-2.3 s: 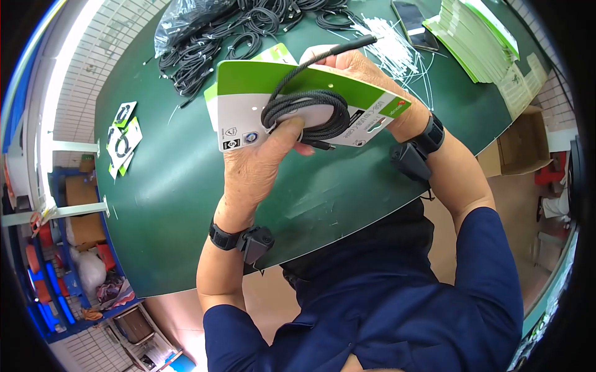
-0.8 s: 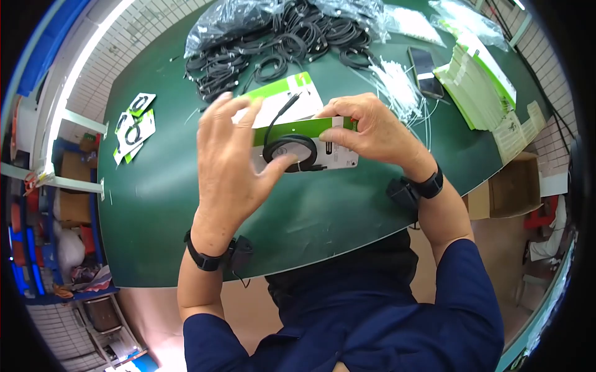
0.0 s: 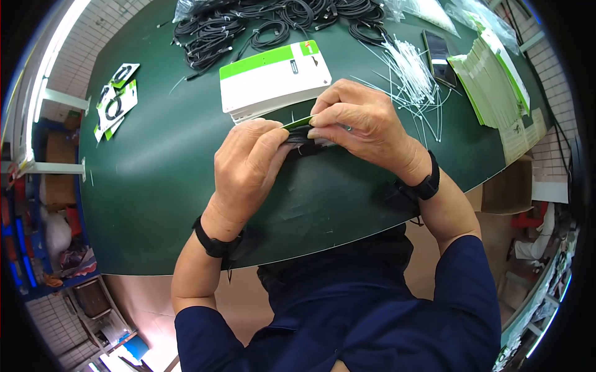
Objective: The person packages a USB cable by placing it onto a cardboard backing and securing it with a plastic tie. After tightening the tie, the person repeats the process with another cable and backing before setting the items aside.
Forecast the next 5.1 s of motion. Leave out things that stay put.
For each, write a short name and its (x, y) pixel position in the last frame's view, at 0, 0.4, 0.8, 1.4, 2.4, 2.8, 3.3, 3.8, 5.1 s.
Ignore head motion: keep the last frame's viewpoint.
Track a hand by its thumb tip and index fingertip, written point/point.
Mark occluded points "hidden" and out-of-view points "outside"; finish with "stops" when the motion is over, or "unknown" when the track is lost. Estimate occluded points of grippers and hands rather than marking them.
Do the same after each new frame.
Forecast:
green and white backing card: (298, 130) (297, 131) (301, 132) (325, 141) (339, 156) (341, 156) (345, 160) (343, 160) (339, 162)
coiled black USB cable: (298, 141) (296, 143) (302, 142) (315, 154) (330, 166) (330, 165) (334, 169) stops
white zip tie: hidden hidden hidden hidden (357, 90) (344, 106) (338, 80) (332, 112) (322, 138)
left hand: (284, 143)/(283, 128) (280, 146)/(280, 136) (282, 148)/(286, 137) (293, 159)/(295, 153) (302, 168)/(310, 161) (304, 168)/(312, 163) (307, 171)/(317, 166) stops
right hand: (316, 133)/(317, 122) (315, 135)/(316, 124) (324, 127)/(325, 116) (384, 70)/(392, 69) (349, 82)/(338, 74) (348, 76)/(335, 77) (339, 74)/(328, 83) (341, 72)/(333, 77) (320, 103)/(319, 107)

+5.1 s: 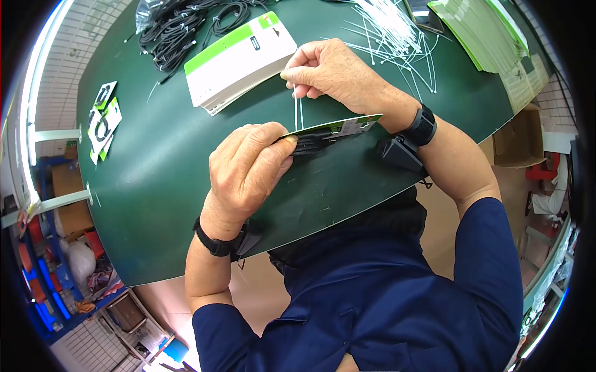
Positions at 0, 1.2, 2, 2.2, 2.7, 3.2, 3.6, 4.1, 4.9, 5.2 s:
green and white backing card: (315, 133) (318, 128) (291, 152) (292, 151) (300, 152) (300, 157) (301, 157) (295, 157) (287, 154) (282, 151)
coiled black USB cable: (307, 144) (308, 143) (282, 150) (284, 151) (292, 155) (293, 156) (294, 157) (288, 156) (279, 155) (275, 154)
white zip tie: (296, 110) (307, 147) (255, 96) (259, 94) (267, 102) (265, 115) (265, 116) (280, 114) (269, 125) (261, 131)
left hand: (285, 149)/(287, 141) (284, 148)/(281, 143) (269, 134)/(267, 127) (270, 137)/(269, 129) (274, 142)/(272, 135) (277, 143)/(274, 134) (282, 144)/(280, 132) (271, 141)/(267, 134) (261, 142)/(266, 129) (257, 141)/(259, 131)
right hand: (285, 73)/(287, 78) (288, 126)/(289, 122) (293, 129)/(280, 111) (287, 124)/(275, 104) (271, 118)/(273, 108) (261, 110)/(263, 103) (259, 105)/(263, 99) (270, 123)/(254, 118) (287, 142)/(271, 141) (277, 142)/(272, 145)

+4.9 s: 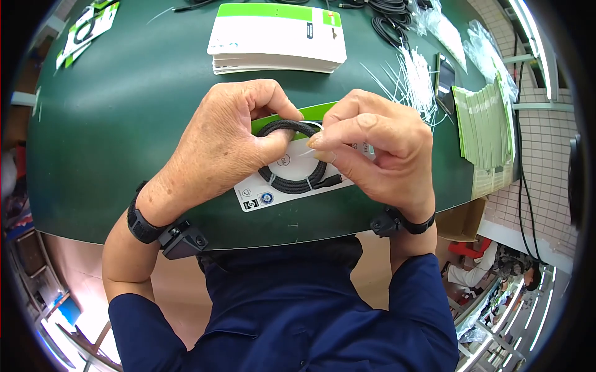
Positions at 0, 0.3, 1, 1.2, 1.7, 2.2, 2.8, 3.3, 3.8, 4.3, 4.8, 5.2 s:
green and white backing card: (300, 160) (297, 154) (295, 157) (294, 158) (293, 151) (312, 146) (315, 151) (316, 145) (325, 158) (326, 140) (326, 145) (324, 147)
white zip tie: (315, 125) (310, 127) (305, 125) (301, 127) (296, 121) (291, 120) (296, 127) (298, 121) (304, 136) (289, 124) (292, 124) (287, 123)
left hand: (279, 134)/(289, 122) (273, 131)/(282, 121) (271, 132)/(281, 122) (273, 133)/(280, 125) (273, 128)/(279, 118) (271, 127)/(282, 111) (272, 133)/(286, 118) (272, 133)/(285, 121) (279, 145)/(288, 134) (269, 126)/(281, 106) (272, 131)/(299, 110) (273, 132)/(299, 113)
right hand: (319, 152)/(314, 144) (315, 148)/(324, 152) (303, 145)/(320, 149) (302, 145)/(312, 148) (319, 125)/(320, 122) (330, 133)/(316, 88) (338, 131)/(311, 106) (323, 126)/(316, 120) (303, 135)/(312, 121) (332, 127)/(314, 120) (318, 142)/(310, 126) (317, 142)/(307, 130)

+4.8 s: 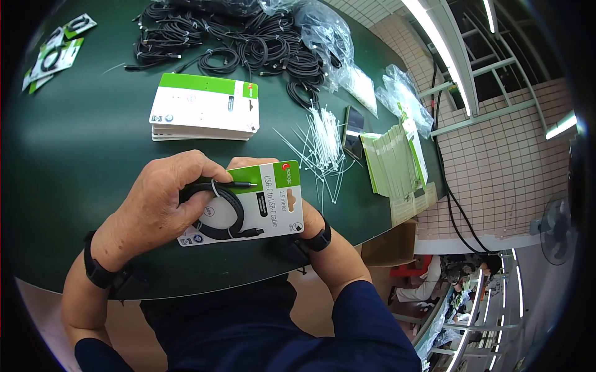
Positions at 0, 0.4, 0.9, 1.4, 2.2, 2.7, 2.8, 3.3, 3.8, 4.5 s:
green and white backing card: (240, 203) (239, 205) (241, 205) (245, 219) (248, 209) (249, 213) (251, 211) (245, 196) (241, 206) (236, 189)
coiled black USB cable: (214, 209) (212, 211) (213, 211) (220, 223) (229, 211) (231, 213) (234, 212) (226, 203) (233, 200) (230, 190)
white zip tie: (215, 188) (211, 187) (208, 188) (225, 206) (232, 179) (232, 179) (233, 178) (231, 182) (240, 179) (237, 164)
left hand: (201, 194)/(219, 178) (201, 195)/(219, 180) (204, 200)/(223, 180) (206, 214)/(232, 194) (226, 217)/(239, 194) (235, 217)/(238, 198) (235, 212)/(240, 195) (222, 190)/(231, 171) (227, 183)/(231, 157) (221, 174)/(228, 169)
right hand: (234, 201)/(229, 189) (234, 201)/(227, 192) (219, 201)/(227, 187) (220, 174)/(231, 168) (239, 168)/(238, 167) (241, 169)/(239, 168) (241, 167)/(239, 166) (283, 133)/(281, 126) (238, 190)/(236, 170) (241, 182)/(246, 166)

